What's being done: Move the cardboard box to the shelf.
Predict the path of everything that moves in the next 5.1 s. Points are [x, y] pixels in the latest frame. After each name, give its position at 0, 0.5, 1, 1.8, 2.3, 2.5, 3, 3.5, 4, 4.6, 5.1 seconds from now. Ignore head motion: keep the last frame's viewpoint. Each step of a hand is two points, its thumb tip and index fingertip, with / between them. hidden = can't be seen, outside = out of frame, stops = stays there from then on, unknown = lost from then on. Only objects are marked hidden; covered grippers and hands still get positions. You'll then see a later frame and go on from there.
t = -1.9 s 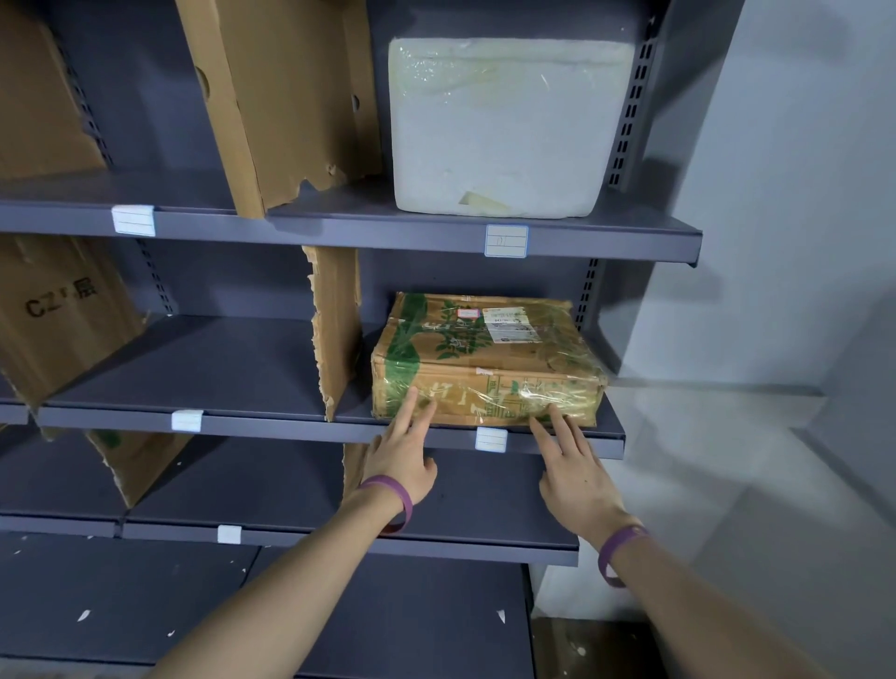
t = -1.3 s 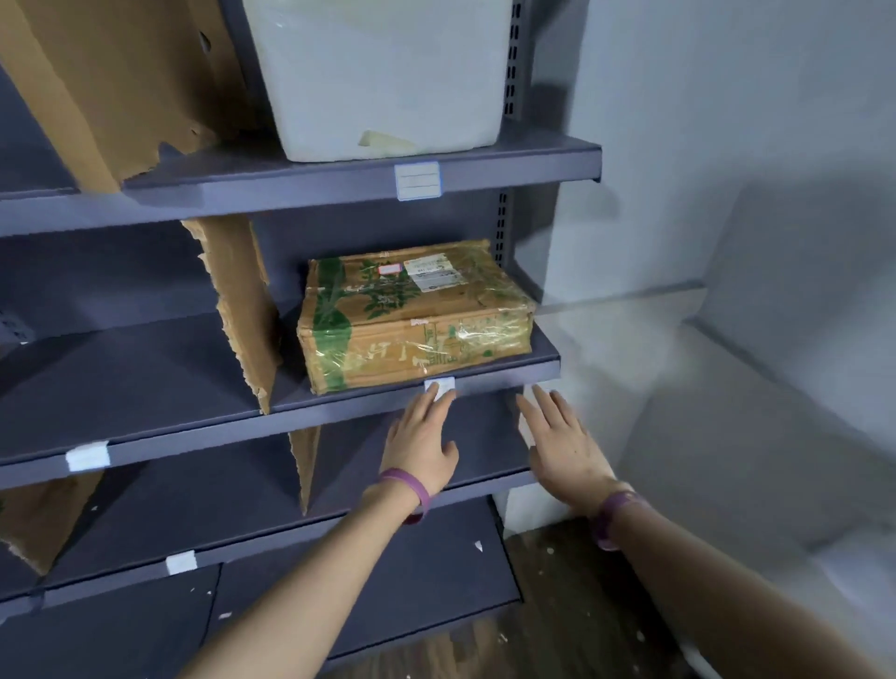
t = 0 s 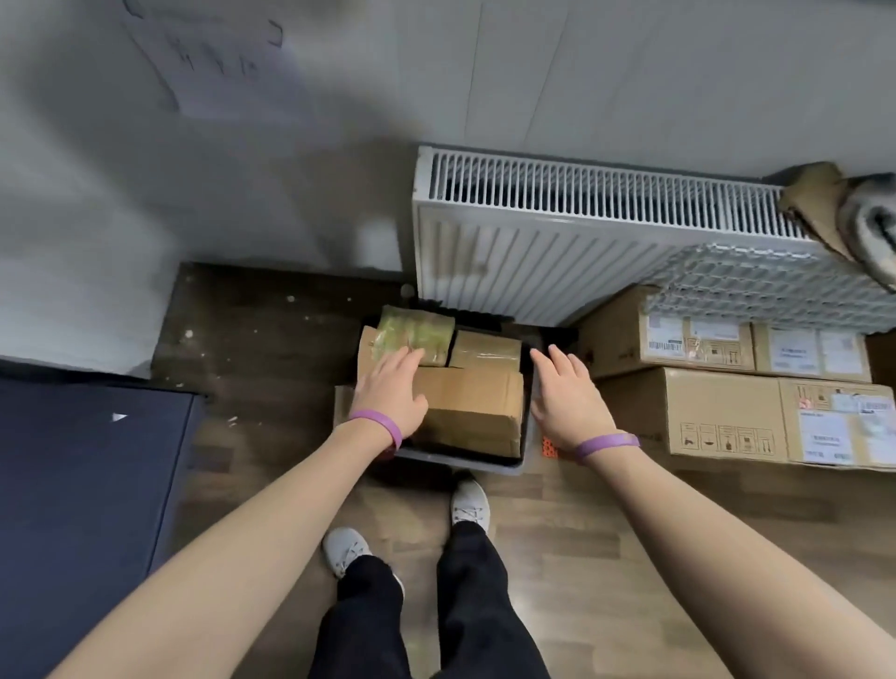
wide brown cardboard box with white label: [462, 406] [470, 399] [462, 396] [448, 344] [127, 284] outside outside hidden hidden hidden hidden
left hand: [419, 390]/[421, 346] [457, 399]/[458, 364] [464, 411]/[464, 377] [354, 425]/[322, 270] [23, 455]/outside outside unknown
right hand: [539, 396]/[536, 349] [490, 420]/[494, 376] [505, 422]/[503, 385] [569, 395]/[544, 315] [371, 376]/[229, 203] [256, 369]/[84, 35] outside unknown

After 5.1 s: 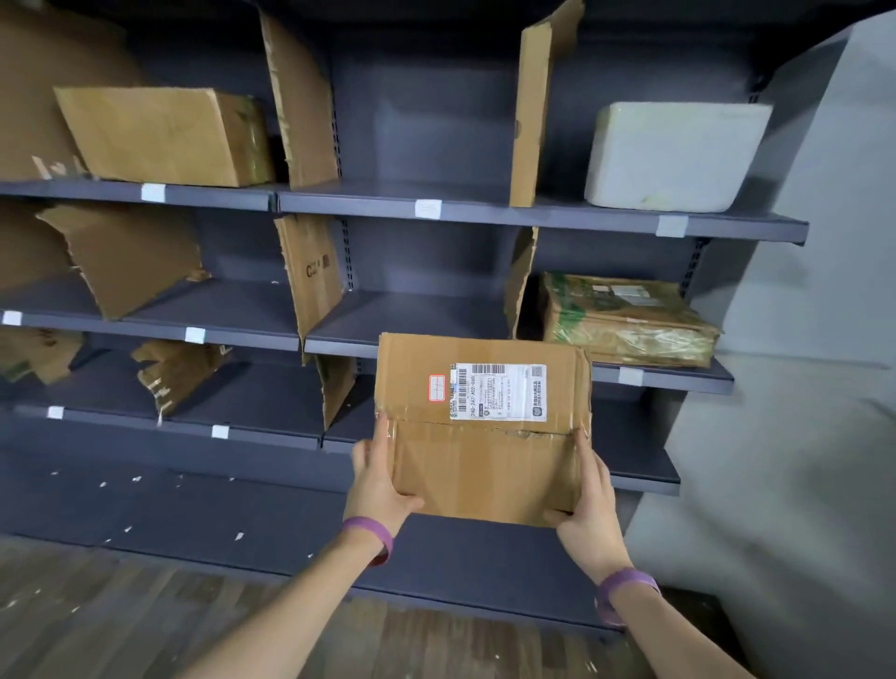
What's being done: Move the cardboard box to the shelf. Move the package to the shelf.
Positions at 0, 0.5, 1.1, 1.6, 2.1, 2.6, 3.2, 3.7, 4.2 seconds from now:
wide brown cardboard box with white label: [483, 428] [379, 427] [400, 369] [403, 323] [412, 306] [413, 306] [417, 298] [413, 300] hidden
left hand: [422, 499]/[380, 405] [322, 482]/[300, 407] [341, 417]/[326, 371] [350, 343]/[340, 316] [363, 298]/[364, 296] [359, 380]/[371, 346] [370, 358]/[382, 326] [471, 438]/[489, 409] outside/[765, 658]
right hand: [551, 518]/[577, 429] [440, 501]/[456, 425] [450, 434]/[469, 375] [450, 355]/[460, 321] [455, 309]/[462, 303] [450, 399]/[444, 363] [450, 390]/[443, 356] [523, 473]/[533, 430] outside

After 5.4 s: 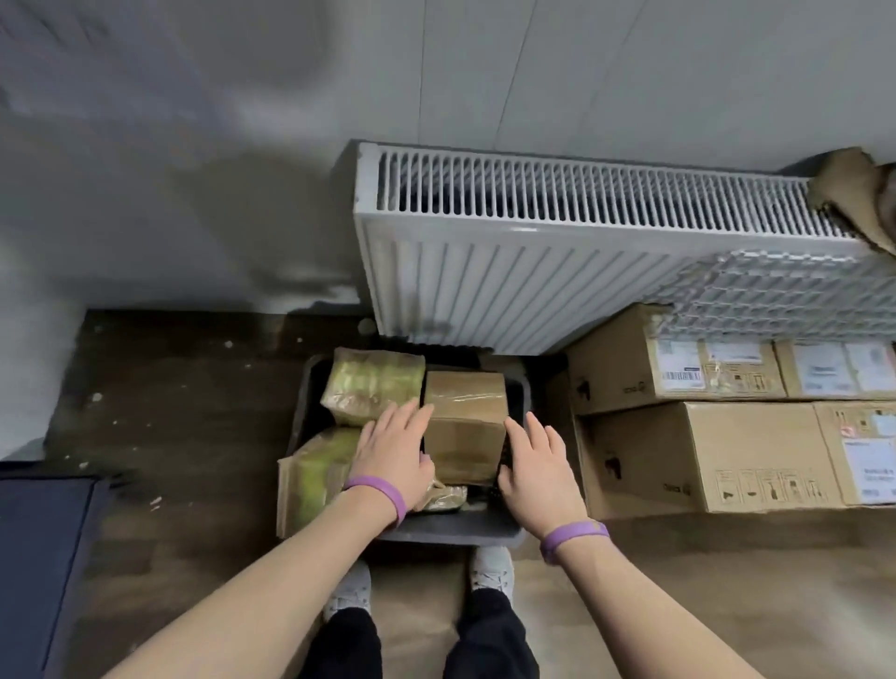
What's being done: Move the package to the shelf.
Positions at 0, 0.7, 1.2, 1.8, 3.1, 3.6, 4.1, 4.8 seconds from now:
narrow cardboard package with yellowish tape: [465, 424] [456, 423] [473, 431] [477, 334] [73, 343] outside outside outside
left hand: [424, 443]/[429, 393] [454, 438]/[451, 404] [468, 432]/[460, 402] [530, 461]/[403, 200] unknown
right hand: [509, 464]/[510, 416] [508, 431]/[488, 403] [537, 452]/[515, 418] [633, 421]/[727, 247] outside unknown

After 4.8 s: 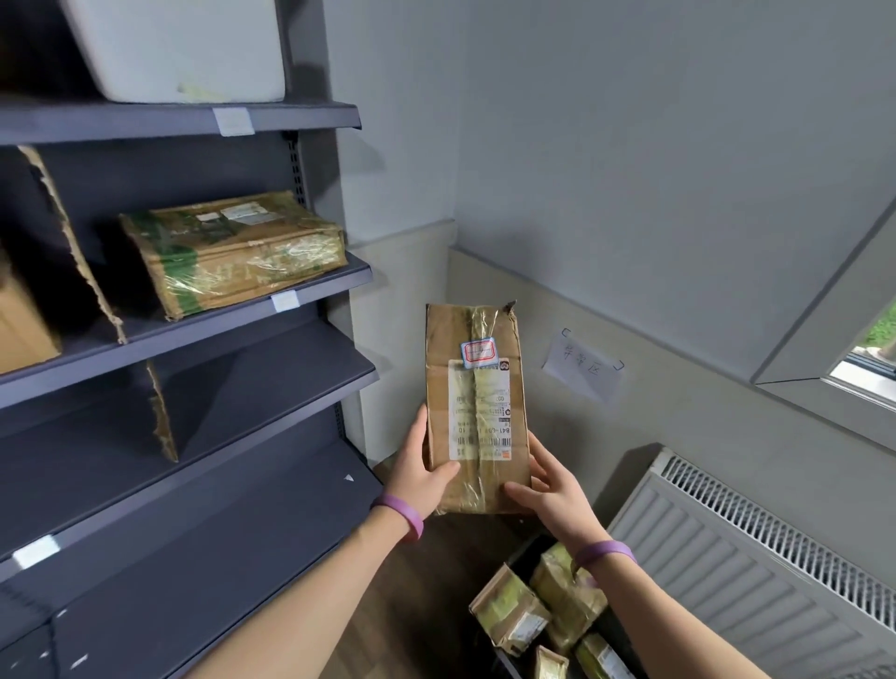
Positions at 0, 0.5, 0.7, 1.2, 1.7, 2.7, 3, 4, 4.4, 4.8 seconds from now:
narrow cardboard package with yellowish tape: [477, 407] [407, 386] [371, 370] [323, 372] [314, 442] outside outside hidden hidden hidden
left hand: [456, 462]/[426, 403] [386, 444]/[358, 384] [350, 436]/[317, 373] [306, 452]/[263, 383] [273, 441]/[237, 458] outside outside unknown
right hand: [507, 487]/[516, 429] [441, 433]/[447, 416] [411, 419]/[415, 398] [375, 421]/[376, 396] [383, 426]/[366, 406] [91, 606]/[126, 564] outside outside unknown

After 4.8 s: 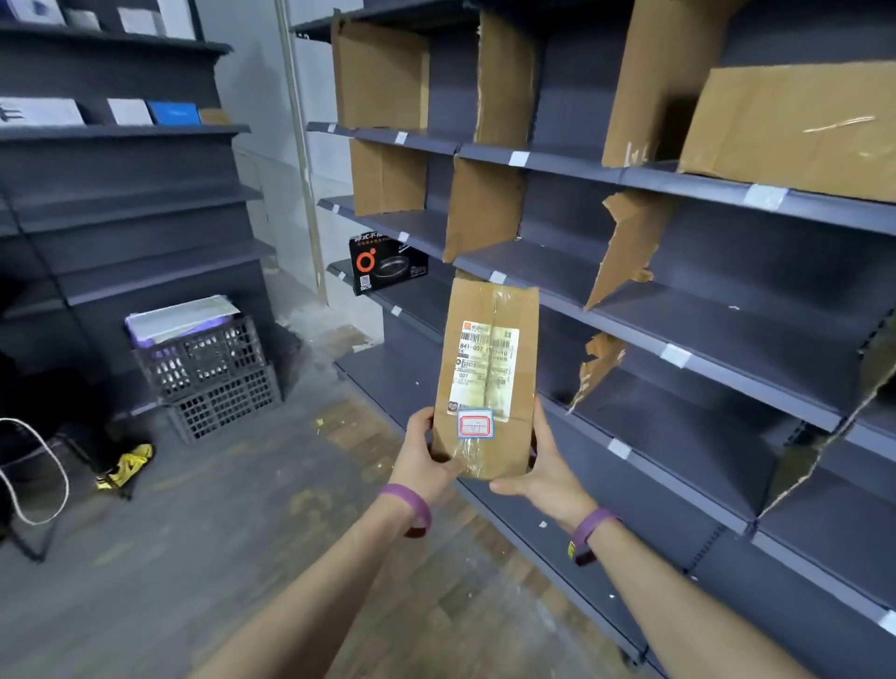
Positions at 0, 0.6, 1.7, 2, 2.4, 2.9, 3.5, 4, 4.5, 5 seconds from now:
narrow cardboard package with yellowish tape: [487, 378] [375, 294] [294, 218] [280, 211] [277, 190] [292, 186] [295, 174] [303, 166] [313, 168] [322, 174]
left hand: [463, 461]/[444, 415] [367, 353]/[345, 319] [283, 253]/[277, 231] [271, 243]/[266, 222] [267, 217]/[264, 200] [281, 209]/[281, 194] [278, 200]/[282, 184] [285, 191]/[290, 174] [302, 171]/[310, 166] [303, 196]/[309, 183]
right hand: [493, 492]/[519, 393] [377, 365]/[401, 306] [289, 259]/[307, 224] [281, 249]/[291, 219] [273, 222]/[287, 198] [288, 214]/[299, 192] [281, 204]/[299, 181] [287, 195]/[304, 177] [306, 177]/[326, 174] [313, 208]/[319, 190]

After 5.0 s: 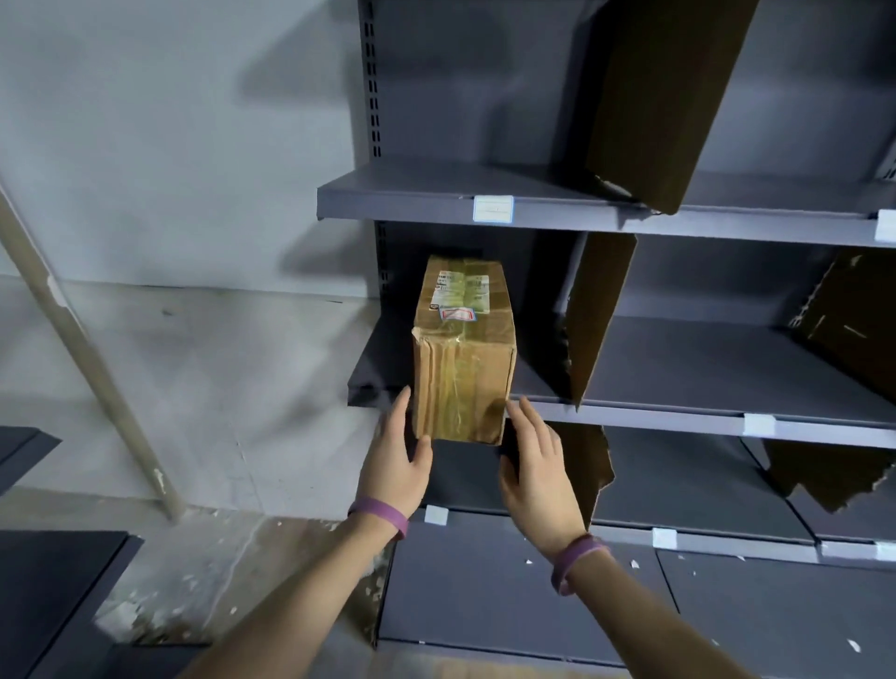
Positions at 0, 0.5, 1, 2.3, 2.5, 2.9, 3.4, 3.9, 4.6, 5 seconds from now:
narrow cardboard package with yellowish tape: [463, 350] [467, 334] [463, 311] hidden hidden hidden hidden hidden hidden hidden
left hand: [422, 436]/[407, 387] [433, 443]/[447, 389] [430, 411]/[443, 364] outside outside outside outside unknown
right hand: [508, 465]/[508, 405] [500, 454]/[483, 393] [489, 418]/[474, 364] outside outside outside unknown

